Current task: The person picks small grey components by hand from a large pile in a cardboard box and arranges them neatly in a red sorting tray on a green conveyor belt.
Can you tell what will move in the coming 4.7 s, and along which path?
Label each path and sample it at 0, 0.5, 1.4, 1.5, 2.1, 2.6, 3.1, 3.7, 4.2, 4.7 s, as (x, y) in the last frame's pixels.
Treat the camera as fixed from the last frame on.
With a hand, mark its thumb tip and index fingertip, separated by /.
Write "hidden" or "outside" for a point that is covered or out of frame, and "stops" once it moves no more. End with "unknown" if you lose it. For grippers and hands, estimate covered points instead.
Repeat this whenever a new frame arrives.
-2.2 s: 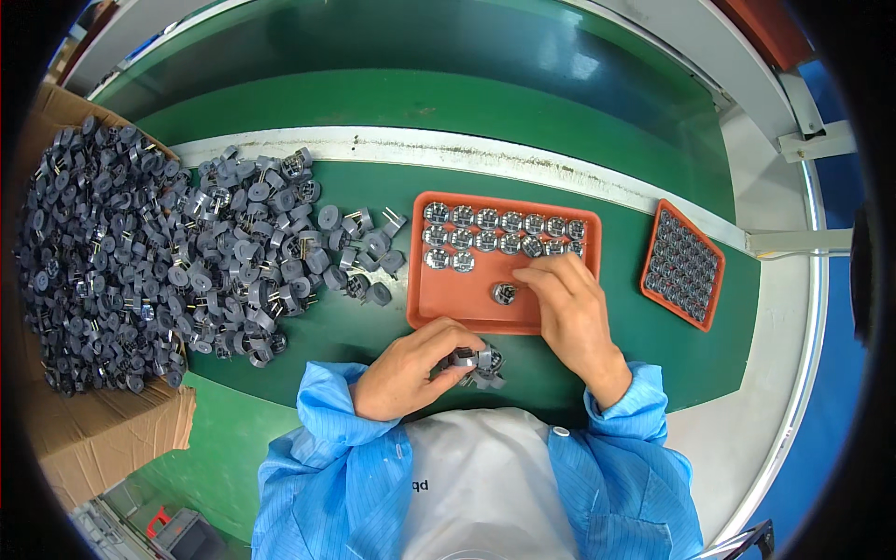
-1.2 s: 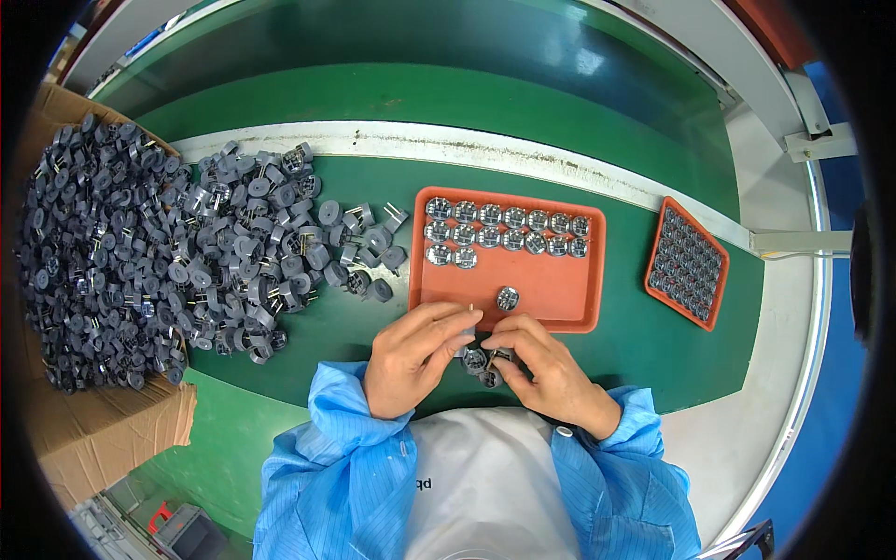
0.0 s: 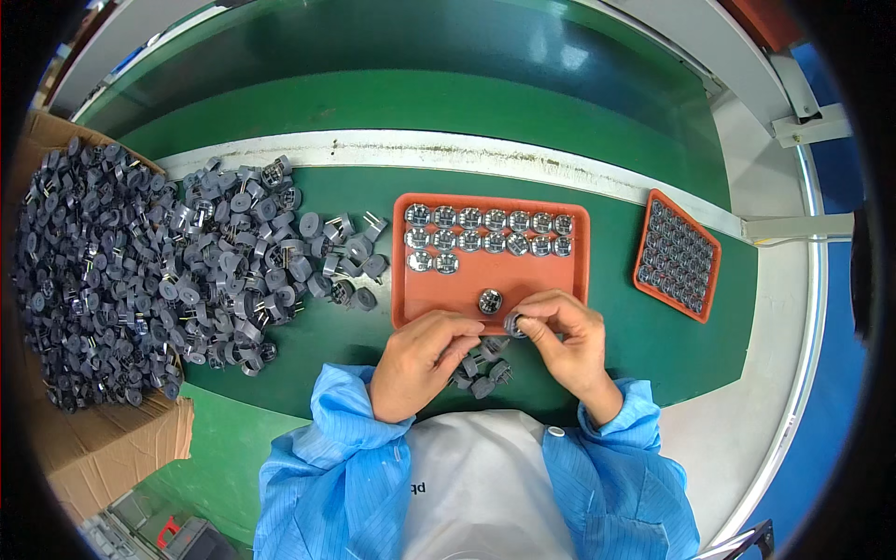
grey round plug component: (490, 301) (492, 299) (475, 271) (473, 265) stops
grey round plug component: (515, 325) (521, 292) (501, 269) stops
grey round plug component: hidden hidden hidden hidden (499, 364) (518, 296) stops
left hand: (475, 344)/(473, 328) (492, 326)/(487, 302) (473, 294)/(480, 279) (470, 289)/(477, 272) (490, 385)/(488, 348) (487, 343)/(487, 316) (481, 339)/(487, 324) (492, 326)/(495, 312) (506, 340)/(514, 308) (491, 337)/(495, 314)
right hand: (516, 319)/(519, 310) (527, 292)/(530, 277) (509, 287)/(506, 272) (509, 284)/(505, 270) (509, 369)/(500, 348) (520, 302)/(528, 294) (519, 318)/(513, 298) (533, 248)/(539, 232) (532, 243)/(532, 233) (537, 306)/(521, 293)

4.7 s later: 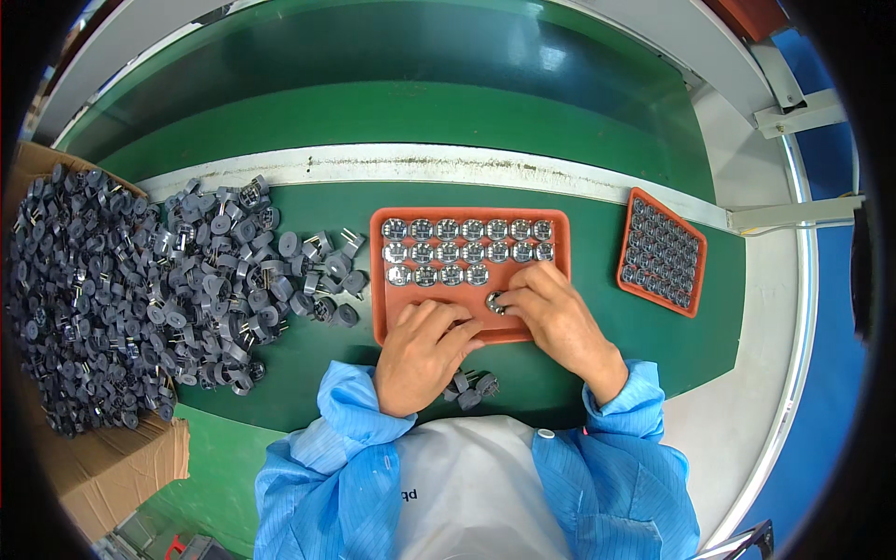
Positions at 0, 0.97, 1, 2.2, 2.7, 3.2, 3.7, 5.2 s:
grey round plug component: (497, 302) (507, 282) (508, 281) (502, 273) stops
grey round plug component: hidden (486, 386) (486, 386) (490, 357) (517, 298) (528, 274) stops
grey round plug component: hidden hidden hidden hidden hidden (450, 384) (466, 364) (547, 273)
left hand: (475, 346)/(478, 323) (448, 393)/(463, 370) (449, 396)/(465, 373) (471, 405)/(464, 383) (473, 402)/(462, 386) (462, 386)/(459, 367) (471, 381)/(464, 316) (447, 404)/(455, 379)
right hand: (520, 313)/(503, 300) (515, 294)/(517, 285) (514, 293)/(516, 285) (500, 356)/(505, 350) (528, 299)/(535, 295) (535, 290)/(534, 278) (478, 366)/(476, 345) (473, 382)/(468, 364)

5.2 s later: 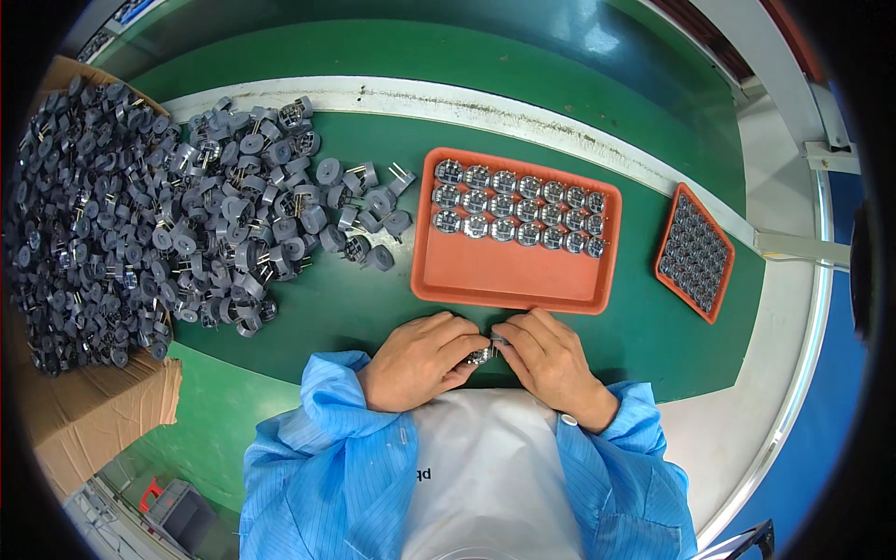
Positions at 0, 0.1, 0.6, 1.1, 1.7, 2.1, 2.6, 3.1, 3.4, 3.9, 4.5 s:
grey round plug component: (479, 356) (478, 354) (465, 311) (451, 267) (465, 267) (444, 252) (442, 245) stops
grey round plug component: (500, 340) (497, 339) (506, 303) (514, 268) (492, 270) (475, 255) (471, 249) stops
grey round plug component: hidden hidden (525, 349) (525, 349) (525, 349) (525, 349) (528, 345) (520, 294) (509, 271) (503, 260) (499, 252)
grey round plug component: hidden hidden hidden hidden hidden hidden hidden hidden (381, 275) (400, 303) (435, 314)
left hand: (468, 369)/(483, 343) (469, 367)/(483, 343) (460, 320)/(465, 293) (456, 282)/(449, 250) (457, 284)/(456, 263) (444, 273)/(440, 262) (421, 289)/(417, 277) (383, 292)/(376, 249) (382, 292)/(378, 254) (401, 319)/(391, 283) (434, 336)/(421, 300)
right hand: (499, 349)/(498, 329) (500, 346)/(499, 326) (510, 306)/(507, 284) (507, 286)/(522, 261) (503, 287)/(502, 275) (485, 276)/(483, 264) (527, 341)/(532, 316) (531, 319)/(519, 284) (522, 298)/(515, 274) (507, 281)/(508, 263) (474, 324)/(472, 302)

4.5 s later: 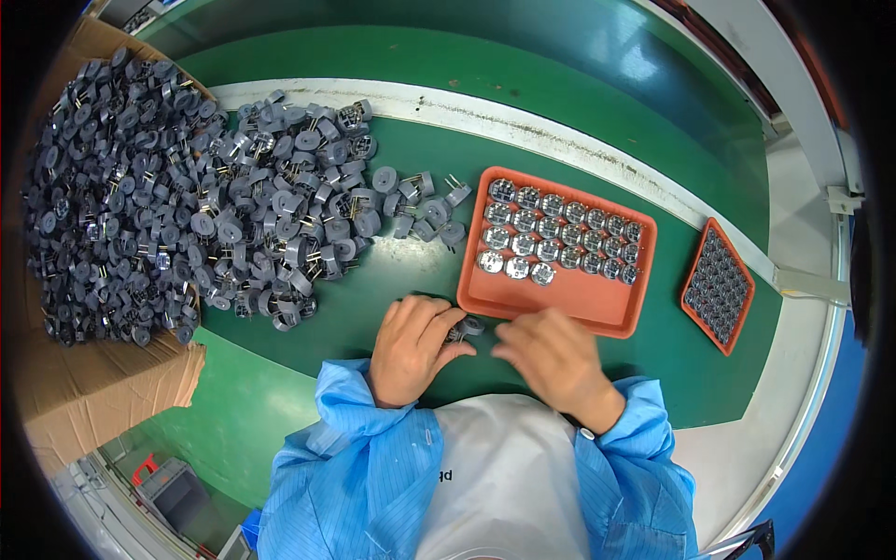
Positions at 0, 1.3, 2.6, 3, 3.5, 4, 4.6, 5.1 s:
grey round plug component: (470, 326) (496, 330) (481, 285) stops
grey round plug component: hidden hidden (479, 342) (485, 344) (509, 288) stops
grey round plug component: hidden hidden (444, 331) (441, 332) (448, 333) (486, 337) (534, 304) (531, 294)
left hand: (467, 348)/(460, 312) (461, 349)/(465, 329) (452, 339)/(448, 312) (453, 345)/(446, 306) (454, 344)/(447, 316) (485, 355)/(483, 318) (467, 344)/(472, 325) (479, 321)/(483, 300)
right hand: (509, 339)/(511, 318) (504, 353)/(502, 340) (483, 364)/(485, 350) (501, 349)/(494, 337) (509, 302)/(512, 283) (494, 359)/(494, 338) (543, 306)/(549, 299) (534, 300)/(541, 283)

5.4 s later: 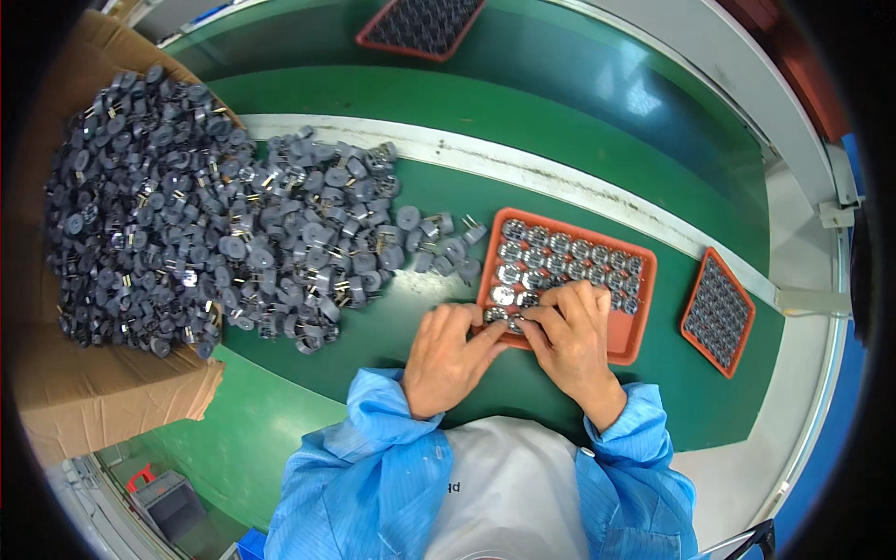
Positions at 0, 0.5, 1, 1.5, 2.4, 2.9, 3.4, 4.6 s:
grey round plug component: hidden hidden hidden (420, 288) (480, 417) (511, 378) (497, 399) (506, 385)
left hand: (499, 349)/(505, 322) (461, 316)/(441, 283) (424, 293)/(410, 255) (429, 283)/(430, 264) (498, 434)/(520, 374) (511, 405)/(536, 359) (516, 409)/(538, 338) (527, 393)/(545, 378)
right hand: (524, 325)/(528, 312) (493, 267)/(482, 236) (443, 252)/(427, 204) (421, 234)/(420, 226) (513, 428)/(496, 414) (580, 315)/(585, 309) (529, 405)/(522, 385) (543, 395)/(546, 379)

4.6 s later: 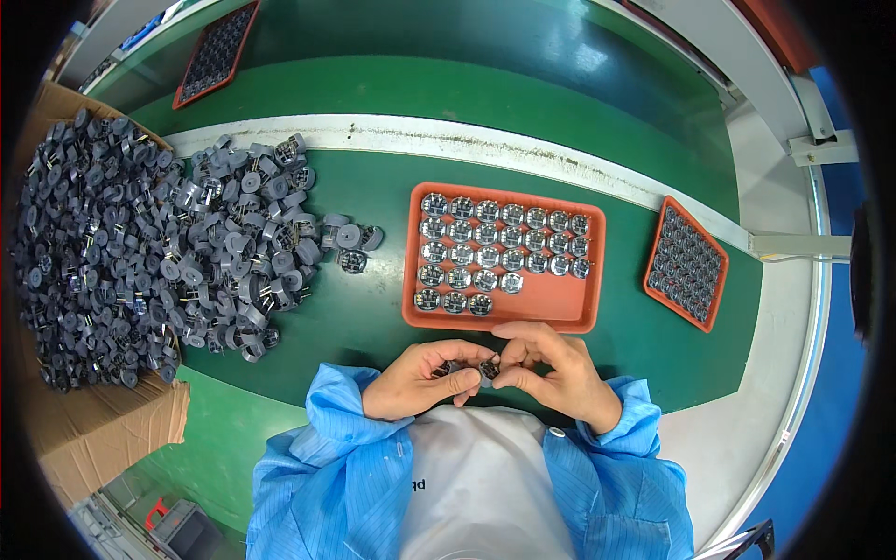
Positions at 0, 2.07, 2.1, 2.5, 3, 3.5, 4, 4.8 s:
grey round plug component: (489, 370) (535, 284) stops
grey round plug component: (452, 370) (473, 375) (476, 378) (543, 319) (530, 308) stops
grey round plug component: hidden hidden hidden hidden hidden hidden (483, 397) (557, 284)
handful of grey plug components: (351, 244) (351, 244) (351, 244) (351, 244) (362, 250) (383, 316) (448, 368) (470, 361)
left hand: (477, 376)/(497, 357) (475, 384)/(478, 357) (475, 384)/(479, 359) (416, 307)/(408, 266) (385, 269)/(370, 235) (415, 318)/(396, 289) (461, 396)/(477, 359) (487, 379)/(489, 327)
right hand: (495, 377)/(495, 360) (482, 372)/(502, 357) (482, 371)/(498, 358) (557, 321)/(561, 315) (546, 314)/(544, 303) (511, 335)/(521, 315) (489, 393)/(490, 377) (551, 299)/(564, 287)

